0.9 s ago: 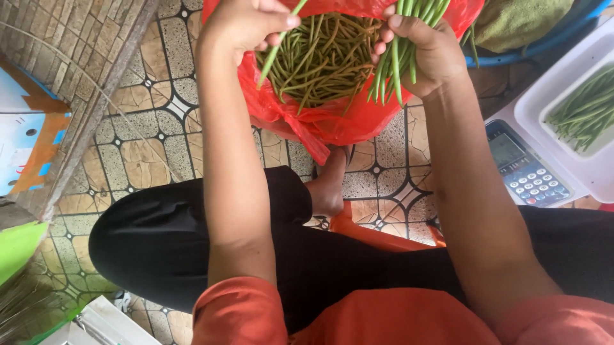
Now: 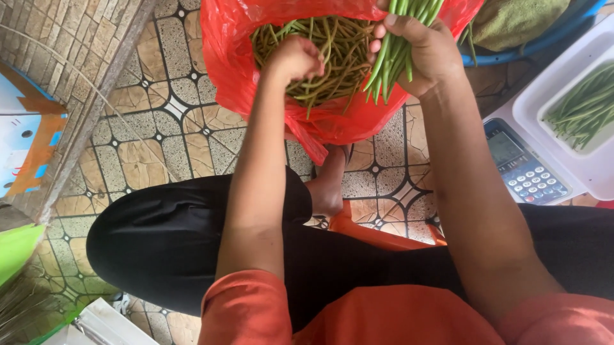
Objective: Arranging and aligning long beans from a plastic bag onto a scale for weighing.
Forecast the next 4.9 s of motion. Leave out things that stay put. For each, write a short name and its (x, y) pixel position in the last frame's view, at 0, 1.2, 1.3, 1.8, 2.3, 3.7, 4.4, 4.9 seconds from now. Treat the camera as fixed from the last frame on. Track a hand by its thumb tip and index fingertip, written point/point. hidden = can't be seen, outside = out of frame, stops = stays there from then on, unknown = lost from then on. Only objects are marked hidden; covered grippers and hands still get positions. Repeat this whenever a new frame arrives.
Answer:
bunch of green long beans: (399, 44) (399, 49) (391, 43) (391, 36) (418, 25) (522, 38) outside outside
left hand: (317, 66)/(322, 70) outside outside outside (398, 59)/(404, 27) unknown
right hand: (382, 20)/(378, 9) (379, 23)/(378, 25) (378, 11)/(377, 16) (383, 12)/(385, 3) (410, 1)/outside (533, 11)/(518, 3) outside outside

